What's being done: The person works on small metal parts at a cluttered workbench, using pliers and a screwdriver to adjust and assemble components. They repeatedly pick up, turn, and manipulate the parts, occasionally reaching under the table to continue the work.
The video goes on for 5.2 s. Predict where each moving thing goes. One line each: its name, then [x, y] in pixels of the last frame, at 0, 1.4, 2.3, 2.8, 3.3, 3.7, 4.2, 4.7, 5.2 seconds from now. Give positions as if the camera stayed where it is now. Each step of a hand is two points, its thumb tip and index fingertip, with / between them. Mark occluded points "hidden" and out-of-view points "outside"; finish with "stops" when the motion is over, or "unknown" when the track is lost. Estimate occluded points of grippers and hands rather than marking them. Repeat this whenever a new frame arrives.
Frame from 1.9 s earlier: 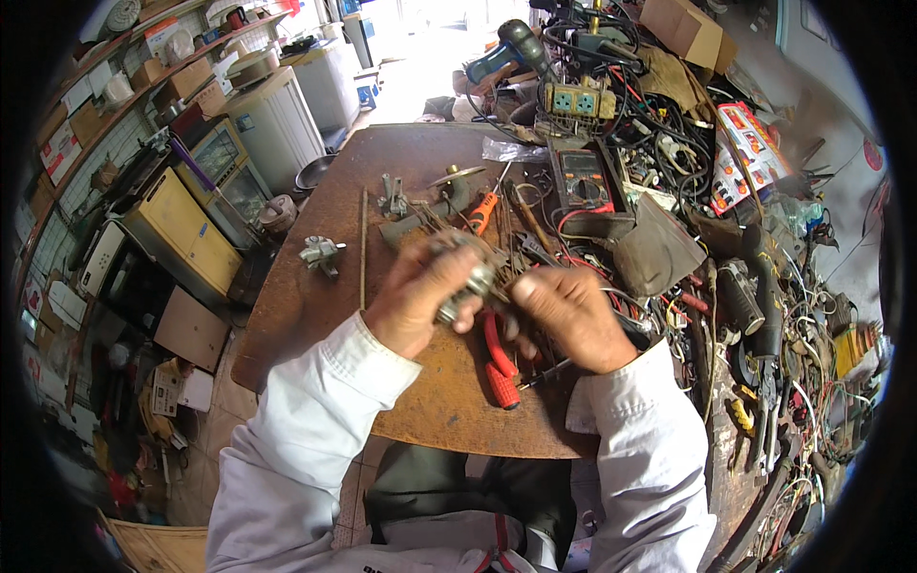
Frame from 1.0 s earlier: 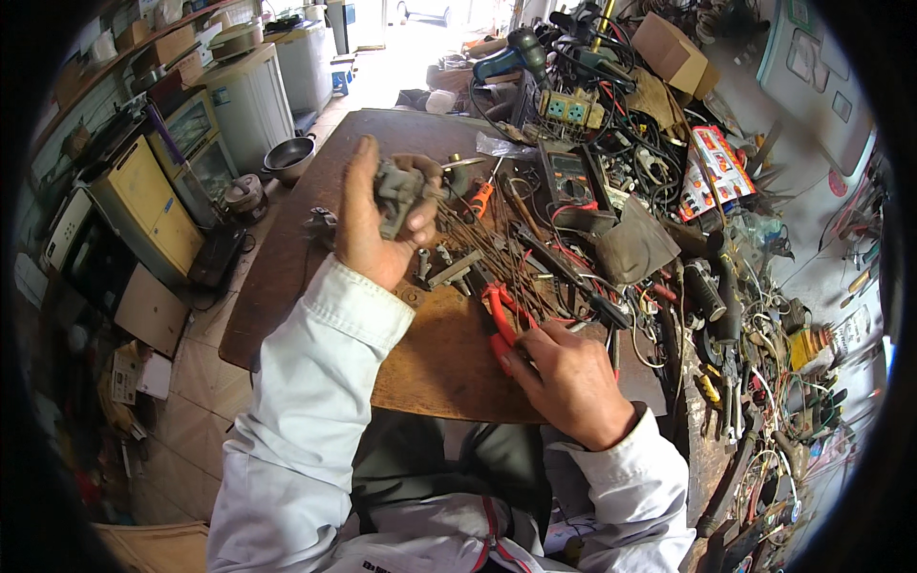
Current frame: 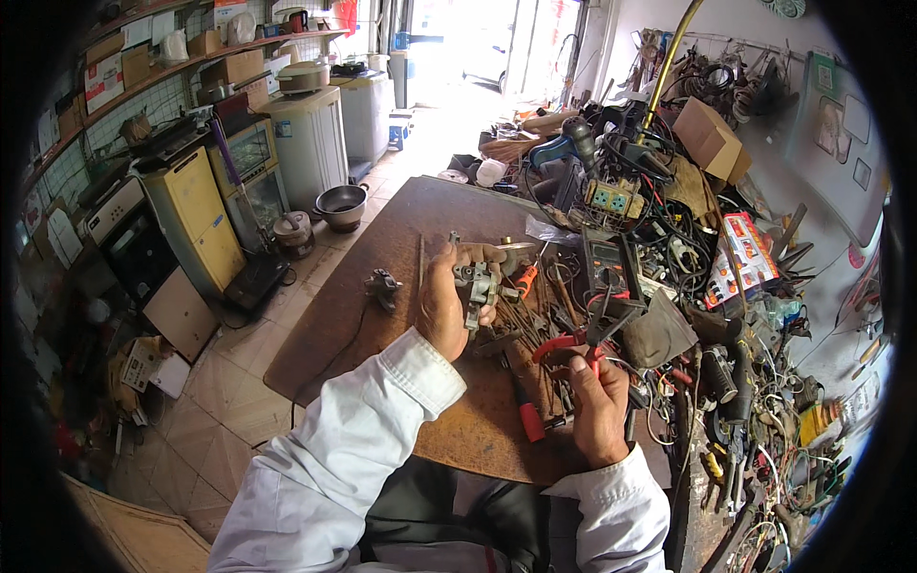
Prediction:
grey metal valve body: [477, 285] [488, 303] [496, 351] [500, 357] [503, 358] [506, 373] [506, 384] [510, 349] [503, 329]
red-handled pliers: [585, 344] [564, 330] [543, 403] [544, 407] [547, 405] [546, 414] [546, 425] [564, 402] [560, 400]
left hand: [445, 240]/[495, 263] [467, 252]/[507, 291] [525, 305]/[522, 366] [533, 315]/[524, 376] [530, 316]/[525, 369] [540, 334]/[528, 388] [541, 348]/[528, 401] [525, 292]/[540, 343] [498, 268]/[528, 319]
right hand: [575, 356]/[560, 355] [568, 344]/[579, 332] [539, 424]/[545, 426] [540, 424]/[544, 427] [544, 416]/[548, 401] [545, 430]/[551, 411] [538, 438]/[534, 419] [553, 422]/[557, 414] [547, 414]/[551, 415]

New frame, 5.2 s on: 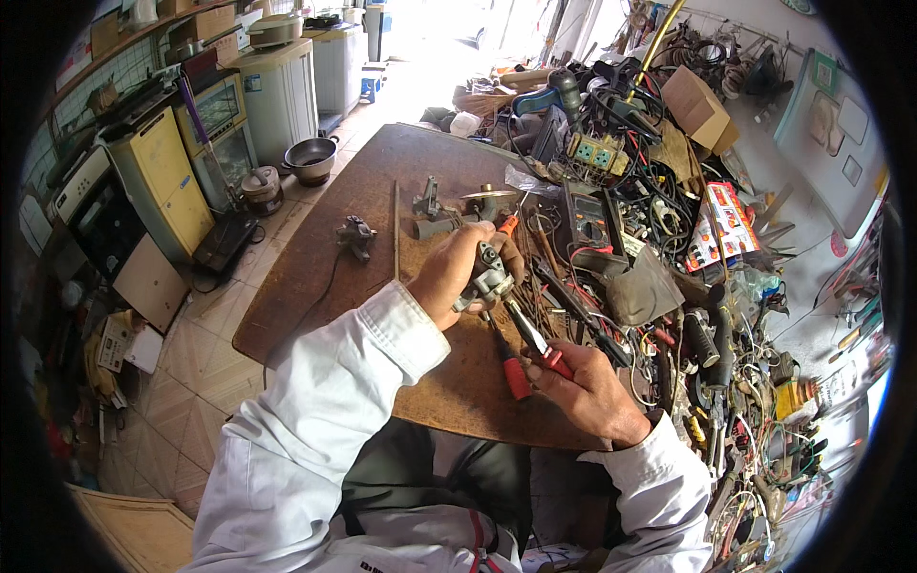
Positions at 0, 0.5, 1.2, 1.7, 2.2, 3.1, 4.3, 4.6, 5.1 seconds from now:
grey metal valve body: [490, 279] [493, 275] [494, 278] [494, 279] [493, 280] [502, 295] [500, 282] [502, 283] [501, 303]
red-handled pliers: [550, 357] [552, 355] [550, 355] [550, 355] [549, 355] [552, 368] [554, 335] [557, 334] [560, 367]
left hand: [486, 214]/[517, 269] [484, 216]/[513, 262] [488, 217]/[515, 267] [490, 219]/[512, 266] [491, 222]/[512, 269] [501, 242]/[523, 294] [476, 242]/[506, 264] [479, 242]/[506, 264] [502, 246]/[524, 295]
right hand: [535, 372]/[539, 373] [536, 367]/[539, 369] [534, 370]/[539, 374] [535, 369]/[541, 374] [534, 367]/[538, 374] [531, 380]/[533, 376] [552, 350]/[565, 334] [553, 346]/[567, 331] [541, 383]/[540, 378]

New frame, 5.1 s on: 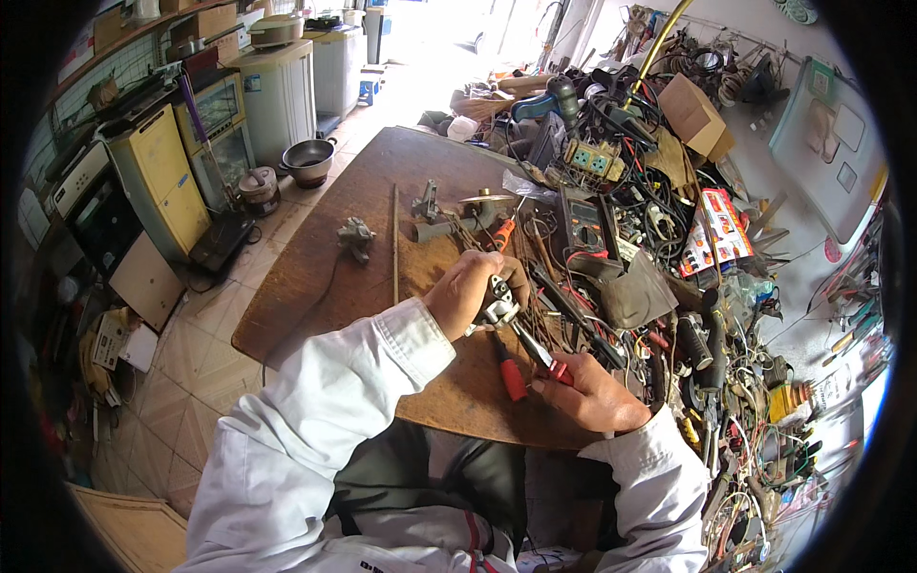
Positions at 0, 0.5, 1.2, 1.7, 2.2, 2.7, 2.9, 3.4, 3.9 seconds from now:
grey metal valve body: [499, 305] [499, 290] [499, 286] [486, 271] [495, 255] [519, 274] [526, 269] [521, 269] [511, 286]
red-handled pliers: [556, 368] [553, 353] [556, 347] [562, 334] [541, 292] [549, 290] stops
left hand: [501, 249]/[521, 298] [484, 247]/[512, 274] [482, 243]/[508, 270] [474, 211]/[502, 260] [480, 221]/[502, 237] [504, 252]/[514, 245] [506, 274]/[515, 242] [509, 292]/[510, 243] [529, 308]/[526, 258]
right hand: [537, 384]/[536, 379] [548, 363]/[560, 351] [547, 353]/[561, 341] [555, 348]/[562, 340] [545, 297]/[564, 275] [527, 307]/[530, 293] [537, 299]/[533, 292] [548, 293]/[531, 302] [554, 291]/[528, 313]

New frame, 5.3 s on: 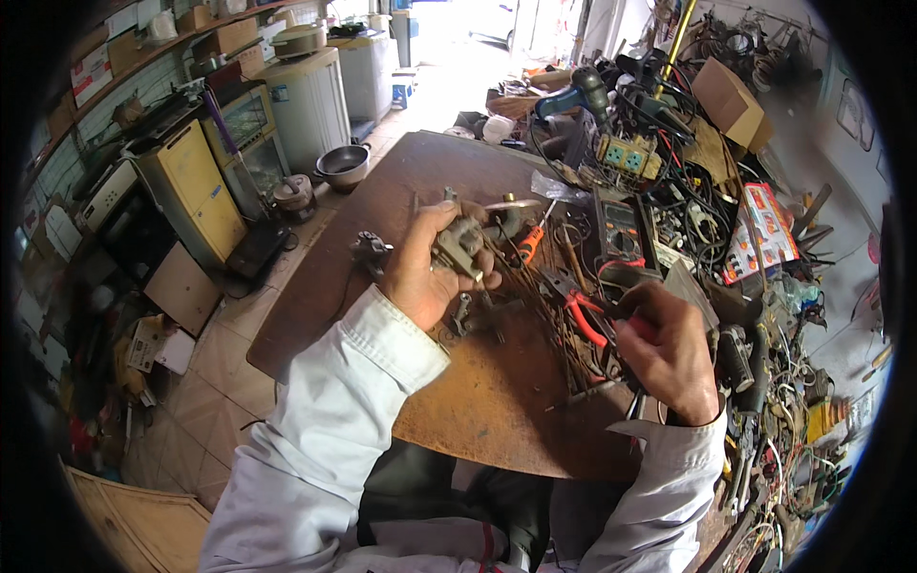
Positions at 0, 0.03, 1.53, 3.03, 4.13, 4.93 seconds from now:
grey metal valve body: [458, 246] [460, 249] [476, 257] [486, 281] [483, 270] [458, 238]
red and black screwdriver: [638, 327] [644, 319] [549, 334] [545, 347] [550, 337] [621, 313]
left hand: [446, 203]/[482, 213] [445, 204]/[481, 217] [473, 221]/[487, 228] [524, 275]/[498, 277] [513, 253]/[498, 261] [444, 194]/[481, 204]
right hand: [618, 331]/[625, 319] [627, 317]/[628, 305] [560, 354]/[564, 343] [551, 360]/[547, 370] [555, 347]/[557, 356] [622, 312]/[638, 297]

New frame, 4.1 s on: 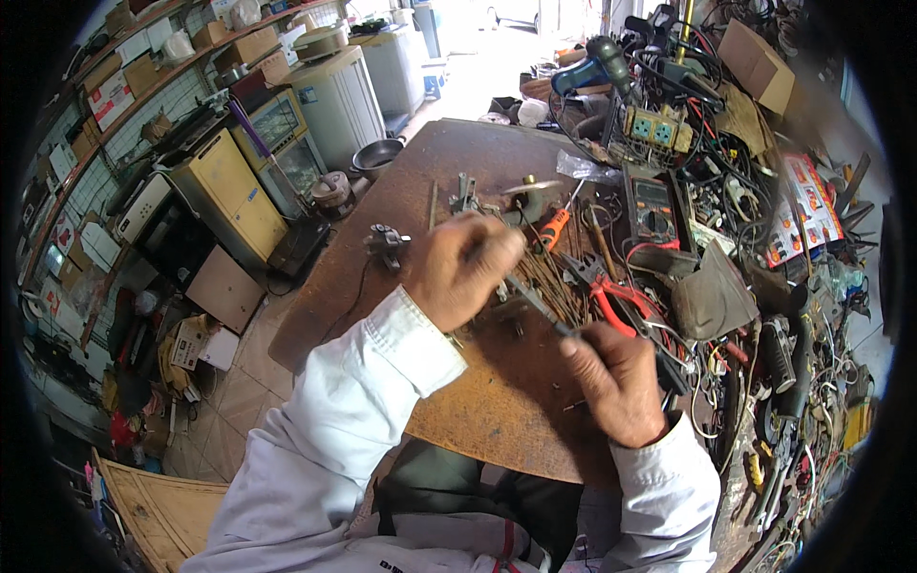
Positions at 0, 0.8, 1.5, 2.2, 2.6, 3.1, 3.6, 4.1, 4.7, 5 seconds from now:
grey metal valve body: [487, 261] [459, 229] [455, 224] [540, 349] [585, 418] [547, 322] [528, 302] [527, 292] [470, 238] [476, 236]
red and black screwdriver: [563, 331] [648, 301] hidden hidden [650, 298] [650, 298] [650, 298] [651, 305] [622, 313] [622, 313]
dusty plastic bag: [714, 297] [714, 297] [714, 297] [714, 297] [714, 297] [714, 297] [714, 297] [712, 290] [721, 286] [721, 277]
left hand: [514, 241]/[507, 251] [438, 184]/[482, 191] [431, 178]/[474, 188] [491, 237]/[532, 235] [594, 454]/[604, 426] [538, 288]/[579, 299] [514, 254]/[555, 273] [514, 246]/[552, 264] [445, 191]/[491, 203] [453, 191]/[492, 205]
right hand: [567, 342]/[573, 351] [649, 301]/[667, 284] [640, 281]/[642, 269] [624, 328]/[641, 321] [646, 348]/[657, 334] [613, 448]/[631, 445] [675, 415]/[684, 412] [664, 348]/[678, 328] [668, 345]/[670, 317] [700, 317]/[701, 303]

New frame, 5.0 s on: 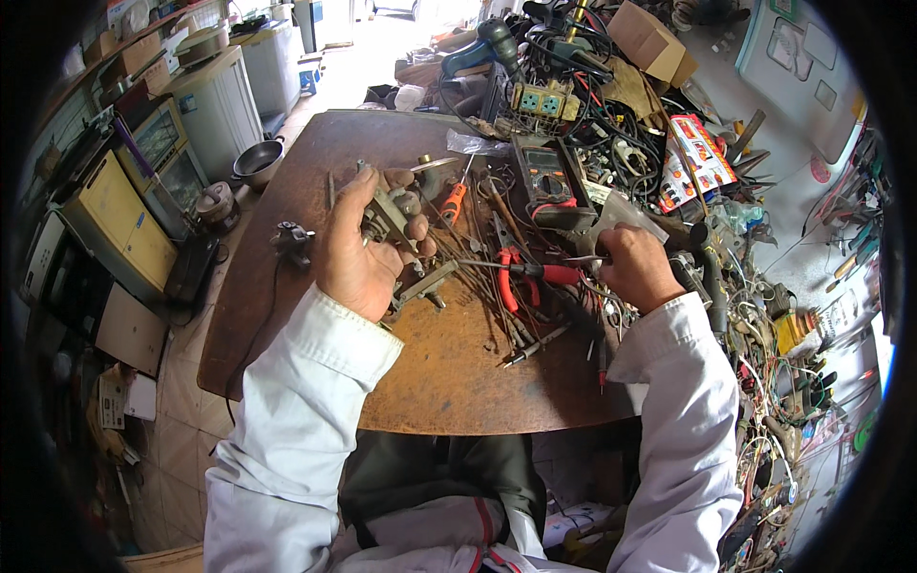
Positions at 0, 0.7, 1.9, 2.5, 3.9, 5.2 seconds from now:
grey metal valve body: [391, 213] [390, 212] [409, 226] [429, 237] [445, 260] [420, 258]
grey steel slip-joint pliers: [590, 262] [589, 263] [488, 254] [442, 309] [479, 253] [423, 333]
dusty plastic bag: [623, 223] [620, 234] [621, 243] stops
left hand: [365, 172]/[403, 182] [361, 170]/[406, 179] [376, 194]/[425, 186] [404, 202]/[444, 197] [429, 223]/[464, 212] [412, 192]/[444, 216]
right hand: [609, 262]/[607, 250] [596, 273]/[603, 269] [468, 266]/[471, 272] [443, 319]/[438, 360] [458, 271]/[460, 295] [416, 348]/[418, 376]

